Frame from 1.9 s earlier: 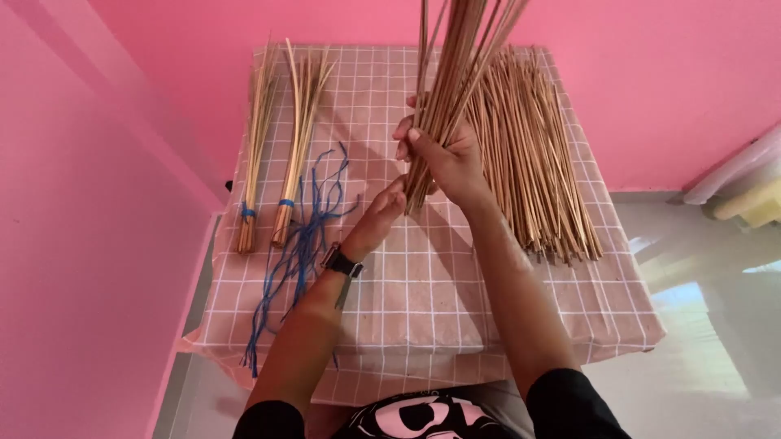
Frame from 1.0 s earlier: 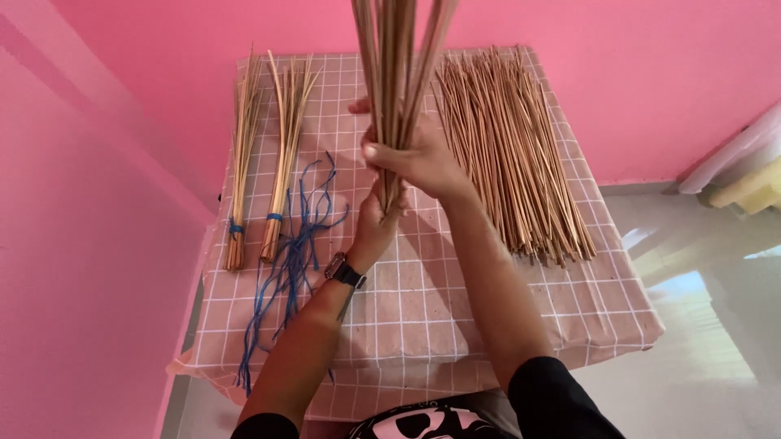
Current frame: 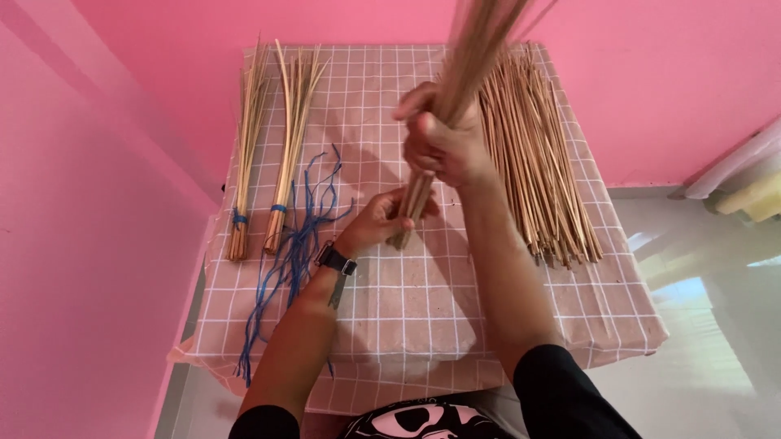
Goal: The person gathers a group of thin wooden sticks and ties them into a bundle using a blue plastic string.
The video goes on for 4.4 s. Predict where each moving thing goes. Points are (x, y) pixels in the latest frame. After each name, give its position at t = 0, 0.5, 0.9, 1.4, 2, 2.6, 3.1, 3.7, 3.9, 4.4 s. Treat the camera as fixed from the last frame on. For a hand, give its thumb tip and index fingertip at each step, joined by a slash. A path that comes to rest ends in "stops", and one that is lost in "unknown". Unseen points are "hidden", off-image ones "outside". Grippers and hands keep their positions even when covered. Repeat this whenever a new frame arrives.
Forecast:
bundle of thin wooden sticks: (456, 88) (424, 80) (425, 82) (429, 80) (436, 83) (438, 81) (433, 80) (437, 83) (449, 78) (412, 90)
left hand: (410, 224)/(429, 194) (412, 195)/(422, 184) (412, 198)/(423, 186) (414, 199)/(425, 184) (412, 216)/(426, 191) (413, 203)/(421, 194) (419, 211)/(424, 206) (428, 260)/(426, 249) (433, 205)/(426, 201) (428, 226)/(430, 210)
right hand: (420, 119)/(400, 116) (387, 95)/(389, 63) (383, 119)/(386, 67) (383, 107)/(379, 88) (394, 155)/(381, 88) (394, 147)/(381, 75) (375, 121)/(371, 110) (413, 130)/(382, 128) (395, 83)/(406, 75) (371, 114)/(377, 125)

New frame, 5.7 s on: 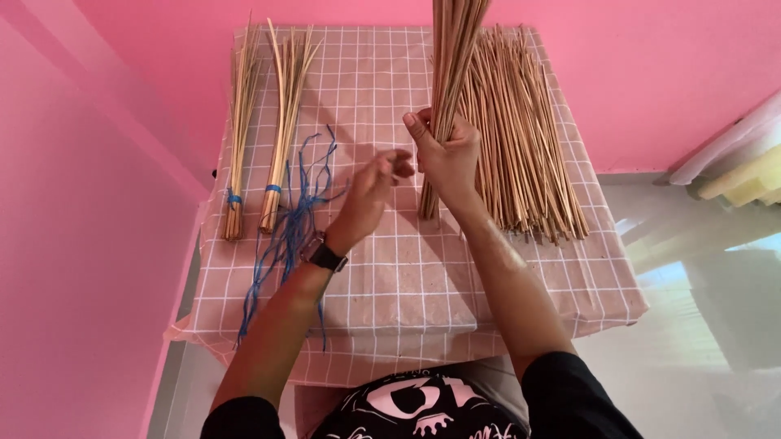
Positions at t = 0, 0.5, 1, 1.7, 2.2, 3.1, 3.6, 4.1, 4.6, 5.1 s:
bundle of thin wooden sticks: (448, 76) (526, 85) (586, 198) (504, 291) (474, 280) (512, 284) (558, 281) (538, 284) (561, 322) (510, 303)
blue plastic string: hidden hidden hidden hidden (334, 130) (430, 195) (443, 249) (441, 221) (441, 278) (431, 214)
left hand: (388, 162)/(411, 154) (449, 193)/(440, 193) (431, 210)/(415, 207) (312, 149)/(309, 139) (337, 131)/(335, 131) (416, 196)/(424, 198) (438, 223)/(437, 224) (434, 236)/(432, 233) (444, 250)/(446, 251) (421, 223)/(421, 221)
right hand: (409, 116)/(414, 123) (460, 94)/(459, 103) (436, 199)/(436, 174) (429, 219)/(434, 227) (427, 202)/(419, 176) (439, 214)/(427, 179) (467, 280)/(433, 237) (467, 251)/(449, 206) (475, 299)/(437, 283) (454, 237)/(431, 227)

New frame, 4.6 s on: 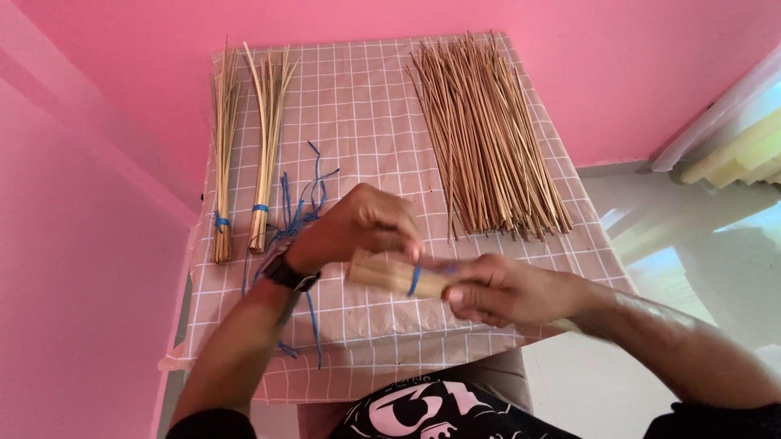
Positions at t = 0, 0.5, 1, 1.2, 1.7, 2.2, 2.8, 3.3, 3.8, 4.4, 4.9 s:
bundle of thin wooden sticks: (543, 312) (493, 299) (440, 297) (439, 292) (439, 280) (439, 273) (436, 273) (427, 282) stops
blue plastic string: (415, 278) (406, 217) (380, 200) (378, 192) (389, 167) (385, 172) (385, 169) (367, 167) (370, 175) (369, 176) (369, 181)
left hand: (415, 250)/(418, 251) (397, 227)/(397, 225) (373, 197)/(374, 204) (378, 198)/(379, 194) (379, 170)/(378, 162) (362, 166)/(364, 170) (382, 165)/(381, 165) (372, 172)/(372, 168) (368, 169)/(356, 156) (363, 169)/(362, 163) (368, 180)/(367, 177)
right hand: (450, 295)/(414, 284) (428, 238)/(407, 230) (385, 209)/(372, 216) (387, 195)/(381, 206) (399, 158)/(395, 166) (404, 162)/(404, 169) (394, 151)/(394, 161) (373, 167)/(370, 163) (373, 178)/(367, 177) stops

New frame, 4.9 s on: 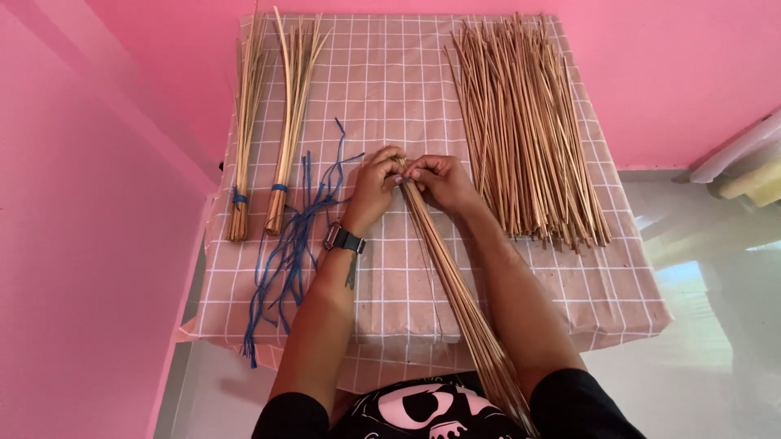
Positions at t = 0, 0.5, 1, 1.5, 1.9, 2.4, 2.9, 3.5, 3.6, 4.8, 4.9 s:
left hand: (401, 177)/(401, 174) (404, 176)/(405, 174) (396, 168)/(407, 156) (392, 165)/(391, 164) (392, 175)/(391, 176) (399, 170)/(401, 167) (387, 173)/(390, 169) (400, 170)/(396, 159) (400, 173)/(393, 158) (407, 172)/(396, 153) (409, 172)/(394, 151)
right hand: (411, 170)/(404, 173) (407, 183)/(405, 171) (403, 178)/(405, 173) (405, 173)/(405, 169) (408, 176)/(408, 178) (410, 163)/(405, 168) (408, 166)/(404, 176) (412, 170)/(406, 170) (411, 172)/(408, 166) (412, 168)/(416, 160) (412, 169)/(415, 164)

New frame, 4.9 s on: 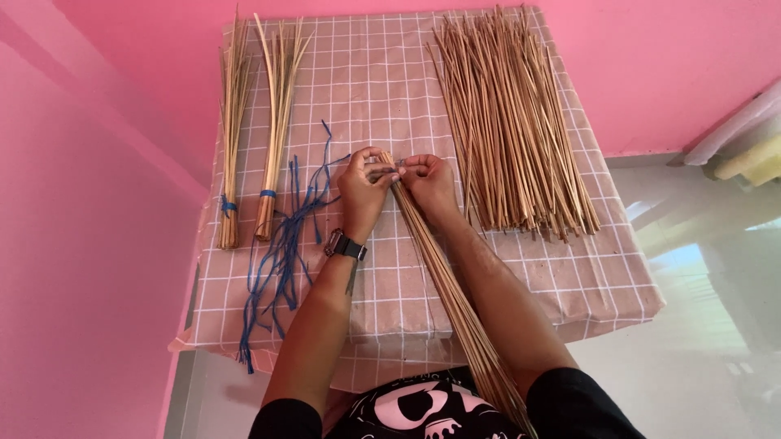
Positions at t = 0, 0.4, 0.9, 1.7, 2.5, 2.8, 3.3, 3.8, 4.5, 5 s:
left hand: (398, 172)/(382, 152) (399, 175)/(394, 165) (397, 173)/(395, 164) (394, 171)/(379, 152) (394, 173)/(374, 154) (389, 172)/(378, 160) (382, 173)/(401, 159) (387, 170)/(388, 159) (393, 177)/(391, 175) (391, 176)/(389, 176)

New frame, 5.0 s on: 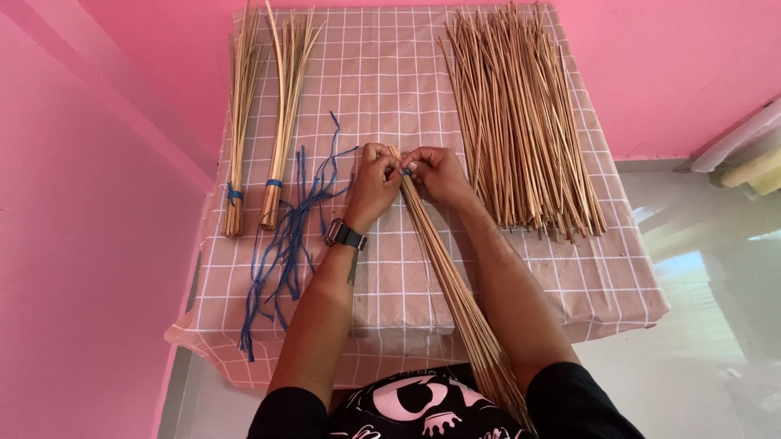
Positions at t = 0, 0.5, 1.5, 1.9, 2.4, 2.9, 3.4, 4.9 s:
bundle of thin wooden sticks: (454, 285) (453, 285) (450, 284) (451, 285) (451, 285) (452, 285) (453, 284) (438, 51)
blue plastic string: (404, 172) (401, 173) (393, 170) (392, 171) (393, 171) (397, 169) (399, 170) (401, 145)
left hand: (400, 169)/(398, 169) (397, 169)/(396, 168) (392, 163)/(397, 153) (393, 166)/(395, 159) (390, 163)/(390, 160) (389, 164)/(390, 162) (390, 166)/(388, 164) (364, 151)/(368, 143)
right hand: (407, 162)/(401, 166) (405, 166)/(399, 165) (398, 167)/(395, 157) (396, 167)/(393, 158) (399, 167)/(396, 158) (406, 168)/(405, 159) (417, 173)/(412, 168) (422, 81)/(421, 56)

